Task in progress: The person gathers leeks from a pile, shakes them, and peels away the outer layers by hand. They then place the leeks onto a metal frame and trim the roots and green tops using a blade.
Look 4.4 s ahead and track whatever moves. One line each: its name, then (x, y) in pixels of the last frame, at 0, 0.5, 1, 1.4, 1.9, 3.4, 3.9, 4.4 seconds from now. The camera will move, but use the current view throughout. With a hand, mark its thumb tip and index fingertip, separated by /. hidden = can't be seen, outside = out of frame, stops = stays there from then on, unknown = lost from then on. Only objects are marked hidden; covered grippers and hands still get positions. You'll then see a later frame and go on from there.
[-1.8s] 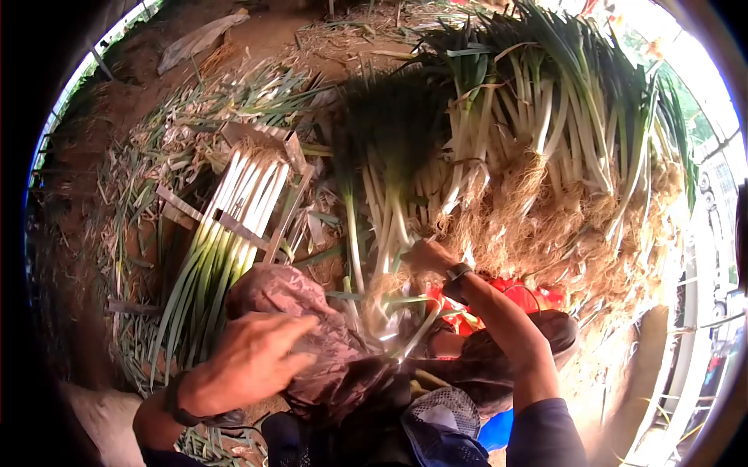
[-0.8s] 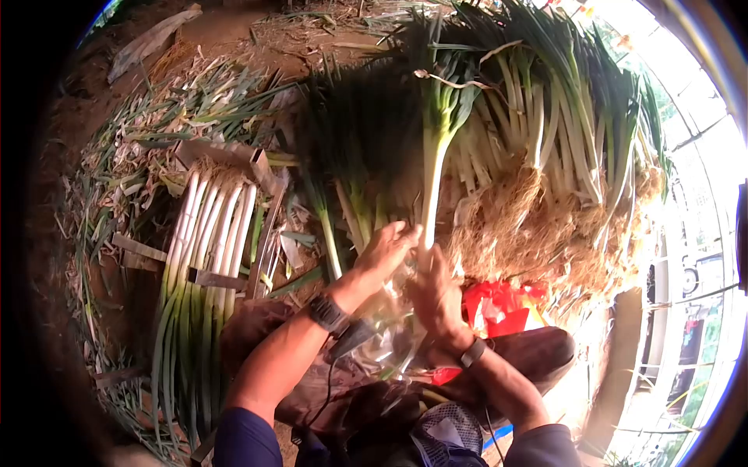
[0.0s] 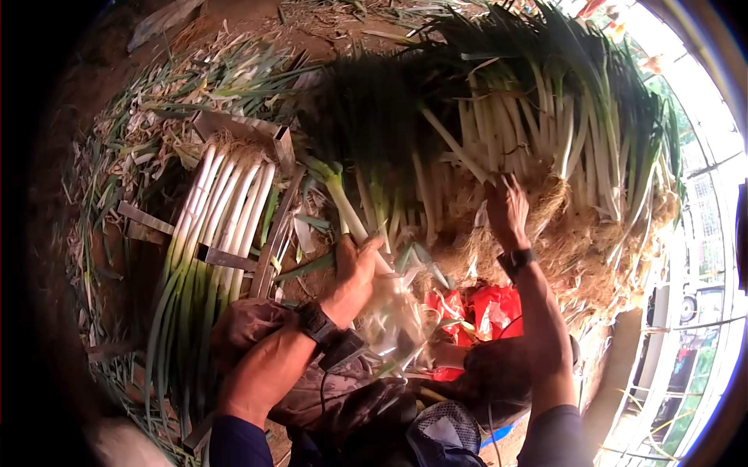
bunch of leeks: (351, 216) (370, 215) (384, 222) (396, 218) (387, 221) (440, 367) (521, 318) (486, 309)
left hand: (374, 244)/(368, 240) (392, 240)/(387, 238) (407, 253)/(408, 255) (416, 252)/(415, 251) (414, 251)/(416, 255) (317, 436)/(326, 384) (514, 374)/(518, 332) (477, 344)/(482, 333)
right hand: (486, 186)/(488, 178) (431, 261)/(434, 247) (448, 288)/(429, 271) (475, 172)/(492, 164) (505, 163)/(505, 169) (428, 410)/(404, 373) (574, 326)/(682, 275) unknown

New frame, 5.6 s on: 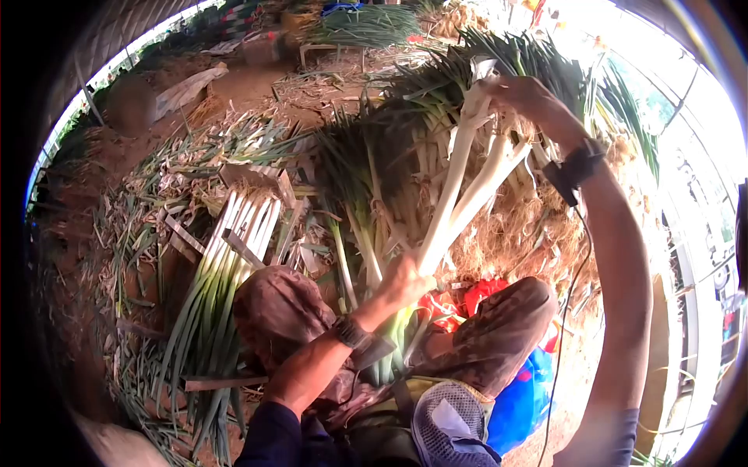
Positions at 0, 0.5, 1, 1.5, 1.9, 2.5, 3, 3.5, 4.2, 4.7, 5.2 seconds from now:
bunch of leeks: (438, 236) (428, 247) (447, 217) (450, 174) (453, 191) (481, 232) (468, 236) (476, 242) (467, 206) (475, 198) (352, 144)
left hand: (430, 275)/(438, 258) (417, 284)/(423, 273) (463, 262)/(462, 233) (459, 227)/(455, 194) (460, 251)/(459, 217) (357, 210)/(351, 209) (461, 287)/(459, 244) (485, 304)/(491, 282) (450, 260)/(447, 244) (450, 211)/(460, 199) (290, 154)/(320, 119)
right hand: (488, 92)/(494, 94) (620, 97)/(605, 73) (473, 181)/(438, 150) (482, 124)/(454, 103) (470, 170)/(434, 146) (532, 179)/(499, 149) (512, 161)/(492, 142) (523, 197)/(476, 178) (576, 150)/(620, 101) (688, 184)/(686, 174) (580, 141)/(576, 135)

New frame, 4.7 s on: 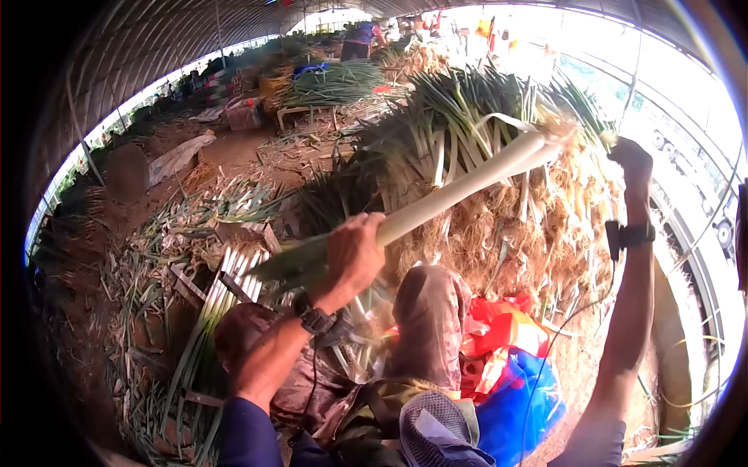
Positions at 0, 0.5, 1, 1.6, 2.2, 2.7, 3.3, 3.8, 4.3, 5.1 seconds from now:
bunch of leeks: (407, 218) (296, 191) (88, 357) (183, 301) (205, 283) stops
left hand: (375, 229)/(381, 218) (247, 198)/(261, 175) (88, 393)/(81, 379) (172, 324)/(172, 321) (197, 304)/(194, 301) (206, 300)/(198, 303) (199, 303)/(190, 309) (193, 314)/(184, 300) (188, 317)/(186, 305) (331, 316)/(334, 320)
right hand: (618, 142)/(614, 134) (467, 144)/(463, 141) (334, 224)/(345, 222) (259, 275)/(255, 262) (225, 280)/(224, 264) (213, 256)/(224, 259) (226, 263)/(227, 268) (346, 249)/(357, 237) (347, 261)/(345, 254) (344, 343)/(349, 344)

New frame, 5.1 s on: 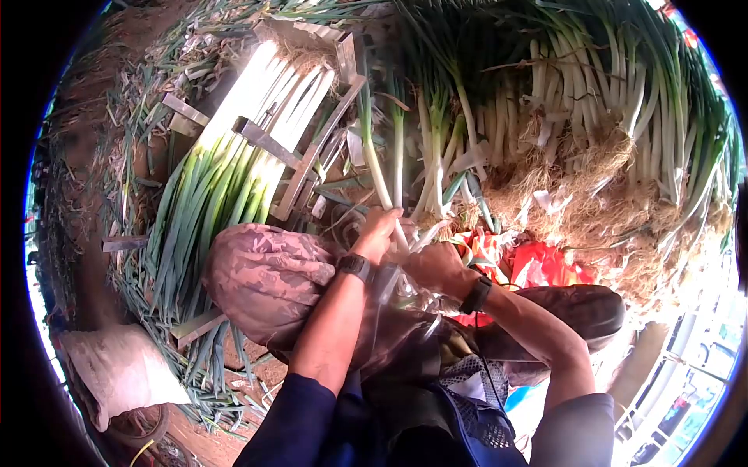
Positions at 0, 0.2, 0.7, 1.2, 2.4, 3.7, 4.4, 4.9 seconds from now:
bunch of leeks: (376, 173) (383, 174) (388, 159) (403, 172) (457, 204) (543, 226) (543, 155) (581, 264)
left hand: (402, 207)/(404, 212) (405, 198)/(406, 200) (415, 183)/(411, 185) (420, 197)/(413, 195) (446, 220)/(449, 197) (502, 243)/(521, 225) (505, 240)/(568, 177) (501, 357)/(573, 293)
right hand: (409, 262)/(415, 262) (414, 261)/(416, 266) (469, 167)/(477, 159) (461, 173)/(460, 168) (447, 266)/(450, 259) (634, 347)/(611, 312) (583, 330)/(624, 304) (710, 340)/(734, 224)

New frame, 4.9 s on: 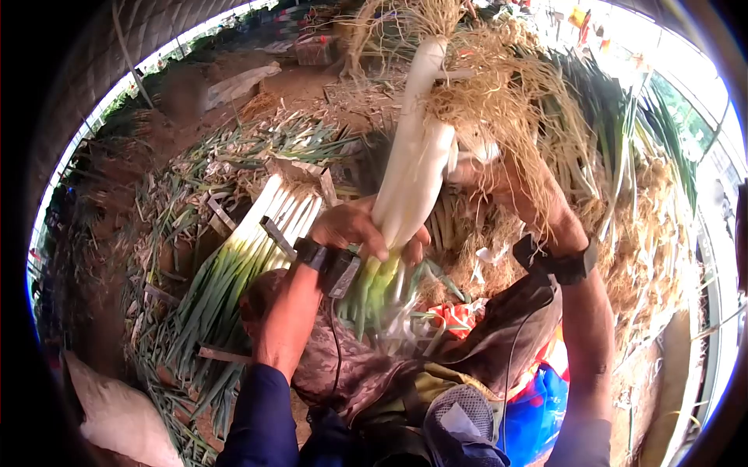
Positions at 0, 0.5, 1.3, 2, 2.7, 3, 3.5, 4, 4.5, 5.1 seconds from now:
bunch of leeks: (401, 210) (390, 214) (435, 196) (440, 198) (405, 170) (371, 136) (135, 200) (235, 231) (251, 231) (250, 233)
bunch of leeks: hidden hidden hidden hidden hidden hidden hidden hidden (401, 188) (406, 237)
left hand: (381, 260)/(424, 236) (378, 247)/(410, 224) (409, 208)/(417, 183) (432, 230)/(443, 211) (442, 221)/(401, 159) (399, 174)/(373, 140) (142, 135)/(122, 99) (212, 255)/(210, 240) (254, 264)/(245, 232) (255, 266)/(248, 231)
right hand: (477, 183)/(459, 142) (621, 104)/(624, 93) (439, 119)/(447, 115) (459, 122)/(444, 123) (384, 83)/(373, 89) (390, 58)/(382, 54) (350, 66)/(334, 46) (430, 248)/(430, 251) (403, 199)/(407, 192) (403, 269)/(412, 267)

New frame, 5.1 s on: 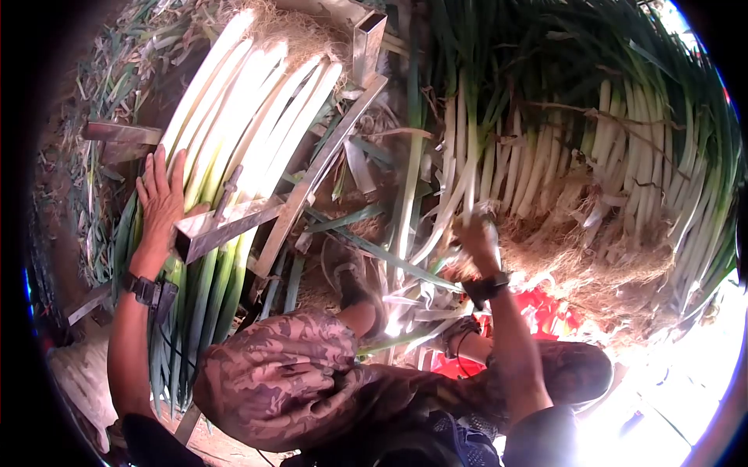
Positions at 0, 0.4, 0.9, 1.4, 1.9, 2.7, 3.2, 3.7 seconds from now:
bunch of leeks: (471, 169) (485, 176) (452, 161) (603, 143) (468, 149) (415, 194) (460, 220) (523, 371)
left hand: (201, 201)/(177, 145) (202, 199)/(178, 145) (201, 200)/(179, 145) (196, 201)/(179, 147) (201, 199)/(180, 146) (208, 195)/(181, 144) (185, 216)/(166, 158) (296, 454)/(310, 455)
right hand: (451, 224)/(462, 219) (464, 228)/(474, 222) (435, 220)/(442, 215) (578, 217)/(560, 166) (465, 223)/(458, 198) (399, 257)/(413, 251) (456, 289)/(443, 276) (516, 415)/(513, 391)

